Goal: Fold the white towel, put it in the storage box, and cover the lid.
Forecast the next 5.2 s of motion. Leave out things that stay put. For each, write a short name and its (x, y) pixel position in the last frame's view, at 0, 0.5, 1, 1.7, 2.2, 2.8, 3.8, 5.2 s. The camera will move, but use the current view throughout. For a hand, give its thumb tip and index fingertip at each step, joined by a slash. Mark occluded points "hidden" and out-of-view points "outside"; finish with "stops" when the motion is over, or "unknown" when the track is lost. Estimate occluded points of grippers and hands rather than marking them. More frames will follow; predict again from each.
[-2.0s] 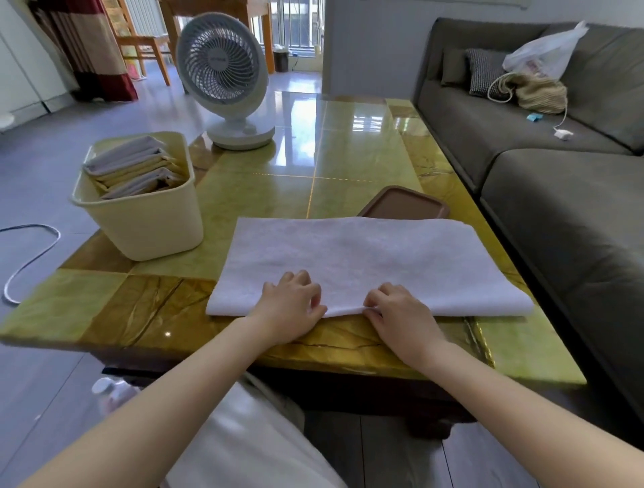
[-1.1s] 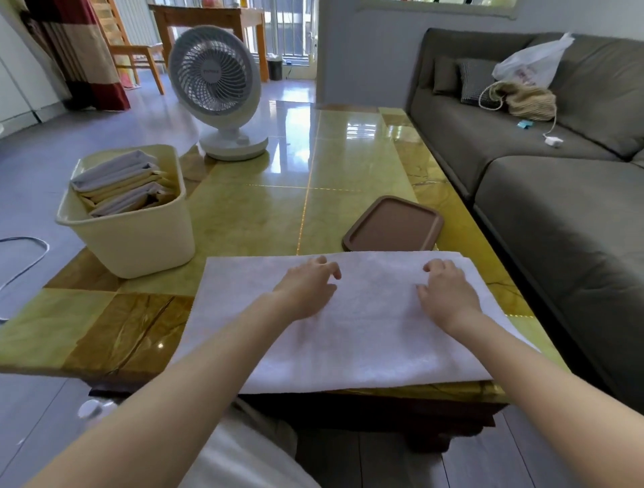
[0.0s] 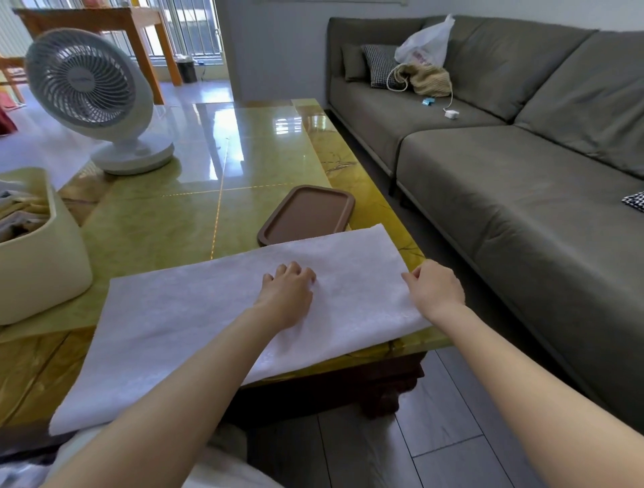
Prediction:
white towel: (257, 314) (263, 315) (274, 324) (274, 318) (269, 319) (262, 307) (274, 334) (285, 308)
left hand: (310, 284)/(313, 269) (318, 284)/(320, 269) (282, 254)/(279, 245) (273, 239)/(269, 243) (270, 237)/(269, 240) (266, 296)/(264, 291) (230, 364)/(228, 364) (240, 278)/(242, 283)
right hand: (406, 268)/(415, 284) (417, 278)/(423, 293) (368, 250)/(364, 237) (357, 229)/(361, 230) (355, 228)/(356, 225) (286, 315)/(279, 300) (310, 352)/(310, 349) (306, 265)/(310, 265)

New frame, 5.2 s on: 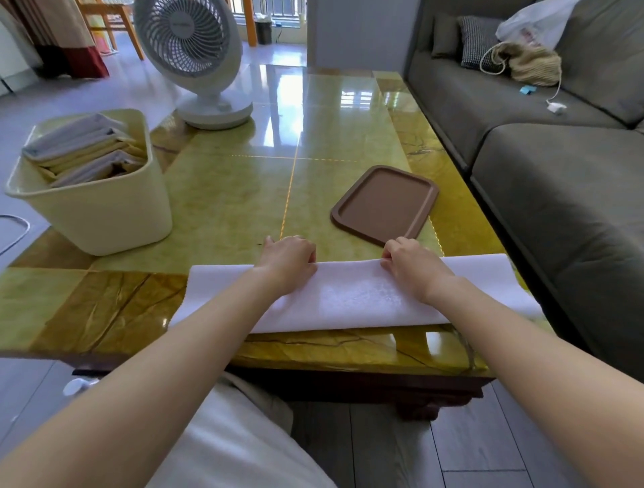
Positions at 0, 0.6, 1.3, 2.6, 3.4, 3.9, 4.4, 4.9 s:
white towel: (352, 295) (354, 292) (364, 296) (376, 283) (385, 285) (375, 284) (292, 294) (281, 295)
left hand: (312, 255)/(311, 260) (308, 255)/(305, 250) (215, 307)/(185, 283) (298, 296)/(304, 246) (282, 281)/(280, 255) (266, 274)/(258, 256) (162, 299)/(167, 268) (302, 289)/(311, 278)
right hand: (383, 254)/(384, 254) (329, 273)/(316, 263) (270, 309)/(286, 274) (309, 271)/(300, 278) (331, 294)/(344, 273) (319, 292)/(315, 273) (225, 316)/(232, 293) (322, 297)/(328, 270)

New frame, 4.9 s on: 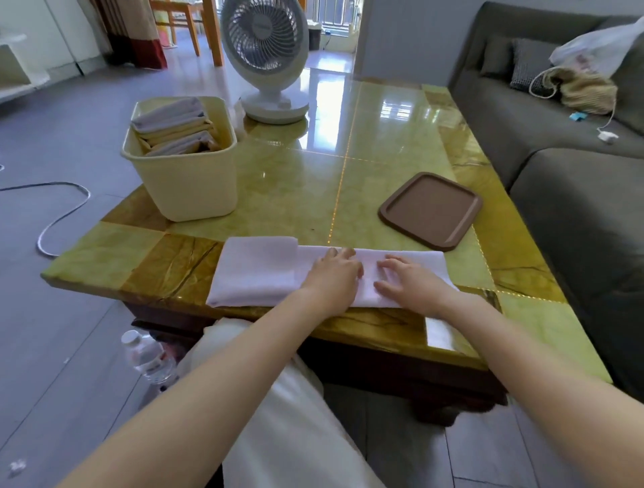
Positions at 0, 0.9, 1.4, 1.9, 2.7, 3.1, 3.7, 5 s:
white towel: (332, 276) (329, 275) (303, 268) (296, 270) (304, 271) (297, 273) (319, 264) (339, 257)
left hand: (354, 272)/(361, 265) (387, 283)/(377, 253) (330, 225)/(324, 238) (305, 265)/(317, 258) (254, 255)/(252, 242) (242, 280)/(219, 250) (327, 218)/(313, 203) (310, 270)/(312, 244)
right hand: (372, 281)/(376, 260) (427, 267)/(436, 267) (353, 268)/(346, 230) (373, 291)/(353, 267) (323, 288)/(309, 267) (315, 299)/(290, 262) (330, 248)/(313, 257) (362, 249)/(375, 250)

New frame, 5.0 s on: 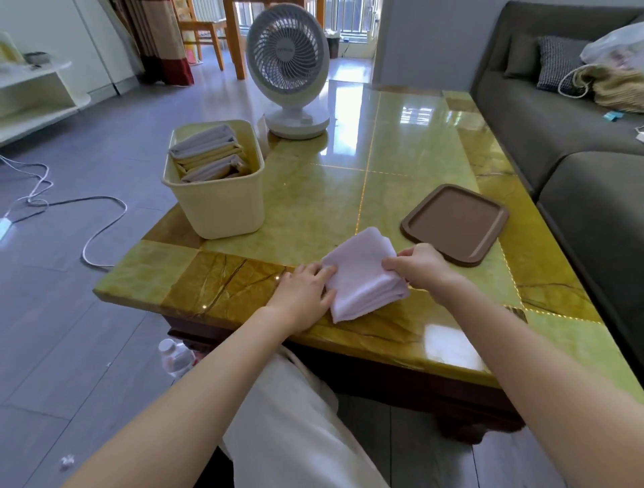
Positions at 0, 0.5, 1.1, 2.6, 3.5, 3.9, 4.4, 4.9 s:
white towel: (362, 274) (275, 113) (194, 87) (240, 145) (240, 145) (240, 145) (240, 145) hidden
brown plastic lid: (455, 223) (455, 223) (455, 223) (457, 237) (370, 273) (371, 276) (355, 145) (290, 185)
cream plastic storage box: (216, 182) (216, 182) (216, 182) (235, 178) (258, 187) (266, 205) (277, 224) (273, 250)
left hand: (333, 286)/(335, 261) (235, 176)/(234, 157) (190, 164)/(199, 171) (272, 190)/(284, 170) (290, 213)/(296, 179) (299, 234)/(308, 196) (281, 219)/(284, 215) (235, 226)/(225, 192)
right hand: (385, 266)/(397, 268) (297, 91)/(303, 106) (221, 77)/(220, 95) (387, 240)/(404, 222) (308, 335)/(314, 285) (347, 323)/(335, 302) (367, 173)/(346, 141) (292, 231)/(260, 206)

